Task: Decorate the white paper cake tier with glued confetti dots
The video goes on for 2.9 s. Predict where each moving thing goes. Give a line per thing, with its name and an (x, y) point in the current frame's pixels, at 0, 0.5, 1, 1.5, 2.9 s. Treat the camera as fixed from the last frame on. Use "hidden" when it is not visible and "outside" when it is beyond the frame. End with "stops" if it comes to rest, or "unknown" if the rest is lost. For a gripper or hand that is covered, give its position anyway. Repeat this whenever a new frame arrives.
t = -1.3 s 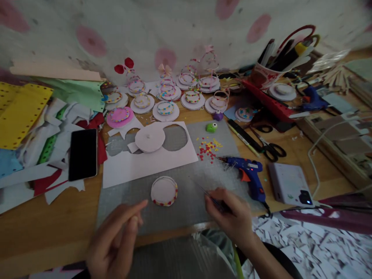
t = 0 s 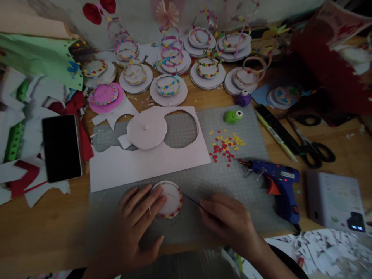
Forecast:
blue tweezers: (199, 205) (200, 205) (209, 207) (207, 207) (202, 203)

